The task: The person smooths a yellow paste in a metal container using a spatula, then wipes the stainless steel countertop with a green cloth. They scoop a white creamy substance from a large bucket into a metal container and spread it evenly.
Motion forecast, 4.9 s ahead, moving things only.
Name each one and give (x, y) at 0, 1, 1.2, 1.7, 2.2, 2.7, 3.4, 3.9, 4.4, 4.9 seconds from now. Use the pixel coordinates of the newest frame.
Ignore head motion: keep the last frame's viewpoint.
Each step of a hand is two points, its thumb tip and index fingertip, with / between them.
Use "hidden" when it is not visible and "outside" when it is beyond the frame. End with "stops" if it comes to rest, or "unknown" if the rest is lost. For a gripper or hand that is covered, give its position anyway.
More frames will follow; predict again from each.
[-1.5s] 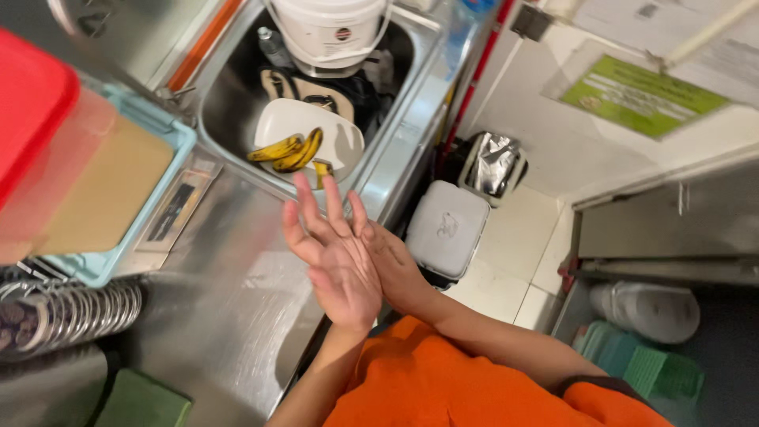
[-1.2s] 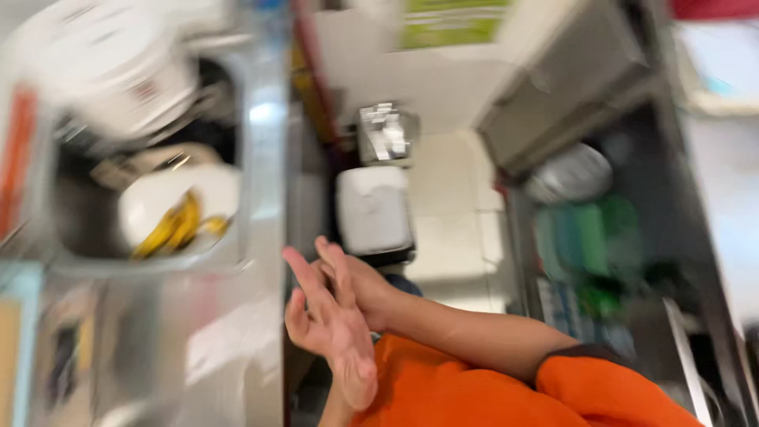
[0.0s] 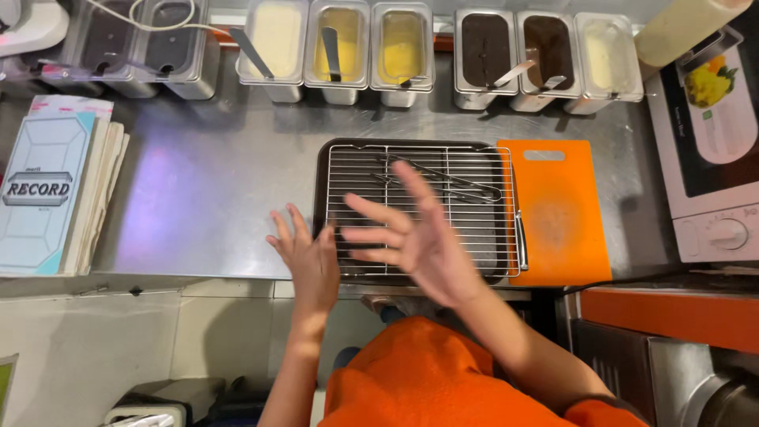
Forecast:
small rectangular metal container of pale paste: (606, 66) (606, 66) (604, 59) (671, 60) (361, 189) outside outside outside stops
metal spatula: (621, 95) (621, 95) (623, 96) (692, 133) (468, 236) outside outside outside stops
clear plastic container lid: (608, 55) (608, 55) (607, 50) (678, 50) (351, 188) outside outside hidden hidden hidden
left hand: (340, 240)/(328, 207) (311, 226)/(319, 222) (305, 230)/(315, 227) (299, 238)/(310, 234) (216, 424)/(226, 397) outside outside unknown
right hand: (440, 206)/(391, 178) (636, 94)/(616, 90) (624, 84)/(616, 79) (692, 119)/(692, 111) (453, 195)/(437, 173) outside outside outside outside outside

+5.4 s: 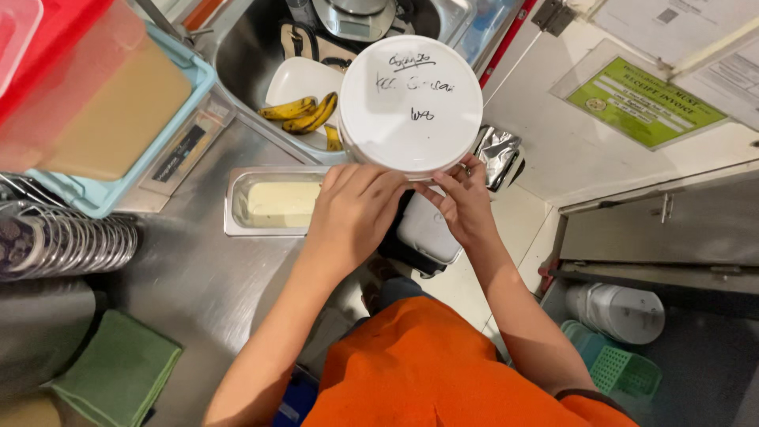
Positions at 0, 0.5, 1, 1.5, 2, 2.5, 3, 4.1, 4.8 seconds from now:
white plastic bucket: (408, 115) (436, 122) (534, 223) (543, 220) (538, 225) (515, 228) (515, 236) (524, 237) (548, 130)
round white bucket lid with handwriting: (412, 103) (445, 107) (569, 209) (595, 207) (587, 225) (550, 231) (539, 237) (583, 233) outside
left hand: (396, 192)/(397, 178) (457, 253)/(459, 237) (532, 153)/(503, 146) (513, 159)/(492, 174) (641, 170)/(639, 154) (597, 186)/(585, 138) (570, 213)/(581, 139) (617, 218)/(618, 150) outside
right hand: (440, 173)/(459, 152) (494, 168)/(505, 130) (626, 186)/(582, 152) (568, 117)/(522, 135) (496, 137)/(476, 151) (470, 153)/(448, 164) (473, 168)/(449, 176) (485, 160)/(467, 163) (626, 116)/(629, 101)

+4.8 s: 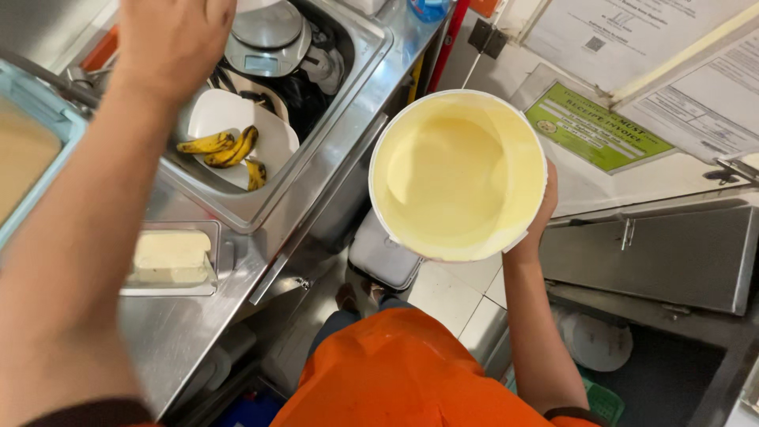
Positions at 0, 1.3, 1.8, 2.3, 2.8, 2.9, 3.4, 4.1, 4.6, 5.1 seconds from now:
metal spatula: (218, 261) (218, 261) (113, 261) (67, 266) (15, 270) (40, 267) (107, 256) (26, 264) (109, 289) (170, 264)
white plastic bucket: (458, 176) (323, 171) (325, 185) (325, 191) (322, 192) (319, 189) (313, 188) (308, 189) (322, 186) (287, 165)
round white bucket lid with handwriting: (255, 5) (272, 42) stops
left hand: (206, 7)/(205, 3) (243, 281)/(216, 262) (27, 265)/(47, 268) outside outside outside (7, 269)/(15, 269) outside (9, 345)/(14, 337) (114, 345)/(128, 326)
right hand: (517, 173)/(523, 156) (379, 163)/(365, 153) (361, 185)/(349, 167) (349, 186)/(339, 163) (338, 186)/(330, 161) (336, 184)/(327, 159) (322, 179)/(314, 153) (323, 181)/(314, 152) (346, 200)/(340, 175) (316, 169)/(317, 134)

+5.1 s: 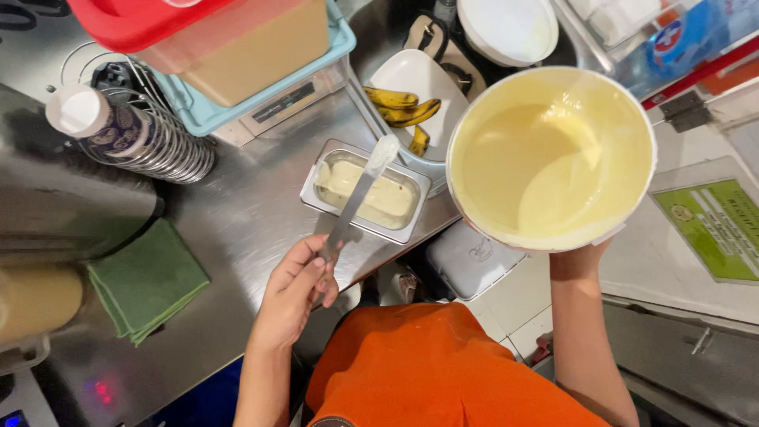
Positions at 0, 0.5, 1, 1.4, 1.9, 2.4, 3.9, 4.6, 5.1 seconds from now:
metal spatula: (357, 198) (558, 70) (601, 215) (601, 209) (553, 165) (496, 113) (442, 115) (429, 117) (478, 198)
white plastic bucket: (550, 160) (542, 124) (532, 115) (509, 116) (504, 120) (499, 124) (504, 122) (506, 112) (503, 112)
left hand: (322, 257)/(337, 244) (483, 129)/(487, 109) (509, 230)/(510, 224) (515, 229)/(510, 227) (448, 189)/(452, 174) (422, 174)/(418, 166) (371, 196)/(367, 195) (370, 196)/(368, 190) (403, 213)/(403, 209)
right hand: (602, 178)/(598, 145) (667, 154)/(646, 112) (668, 131)/(650, 93) (648, 114)/(628, 91) (639, 102)/(623, 81) (621, 106)/(612, 87) (639, 114)/(626, 82) (661, 108)/(633, 71) (659, 110)/(626, 77)

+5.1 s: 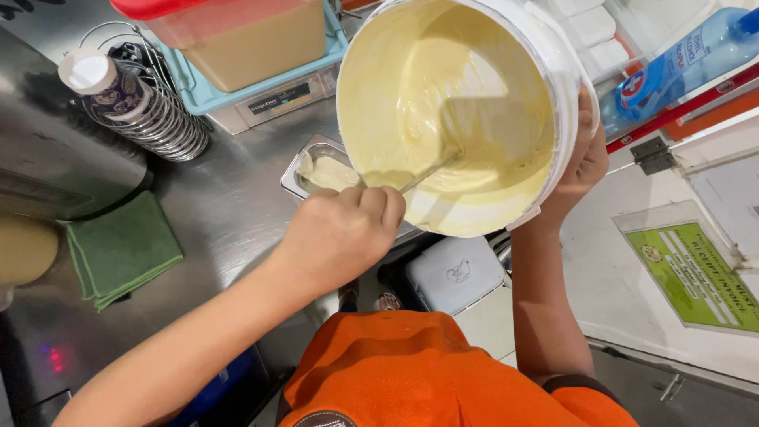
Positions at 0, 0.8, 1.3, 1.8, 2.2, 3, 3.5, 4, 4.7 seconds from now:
metal spatula: (425, 174) (475, 53) (398, 122) (365, 34) (357, 118) (343, 153) (340, 166) (322, 193) hidden
white plastic bucket: (463, 114) (473, 130) (459, 119) (446, 112) (433, 109) (457, 106) (452, 108) (445, 113) (405, 120)
left hand: (360, 186)/(360, 181) (400, 97)/(396, 77) (347, 125)/(336, 119) (281, 57)/(284, 42) (307, 143)/(311, 133) (283, 191)/(316, 150) (289, 191)/(286, 182) (278, 212)/(278, 232) (264, 62)/(271, 57)
right hand: (589, 119)/(565, 92) (579, 100)/(555, 86) (602, 81)/(579, 59) (594, 64)/(582, 29) (573, 66)/(561, 31) (581, 85)/(563, 56) (560, 87)/(540, 67) (558, 103)/(542, 76) (516, 77)/(495, 49)

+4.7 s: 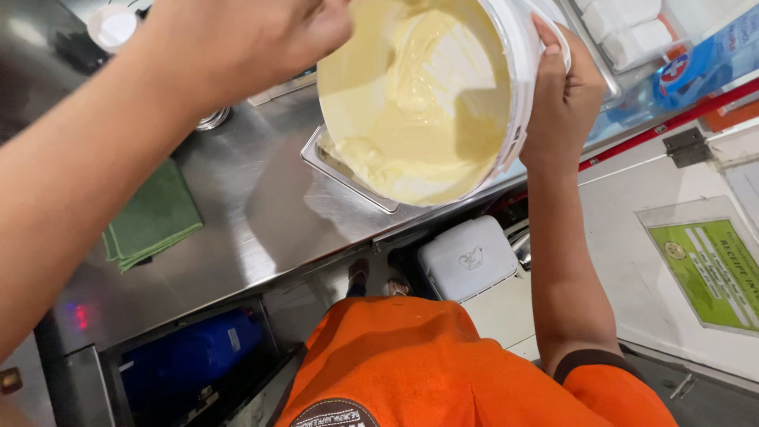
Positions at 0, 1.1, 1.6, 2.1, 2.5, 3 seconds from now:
metal spatula: hidden (380, 186) (365, 54) hidden hidden hidden
white plastic bucket: (433, 91) (458, 80) (450, 86) (467, 120) (473, 183) (433, 89)
left hand: (293, 18)/(301, 13) (329, 235)/(351, 208) (311, 69)/(300, 74) unknown
right hand: (555, 46)/(535, 15) (589, 60)/(574, 33) (556, 71)/(537, 63) (555, 83)/(542, 65) (535, 82)/(522, 70) (531, 80)/(518, 74)

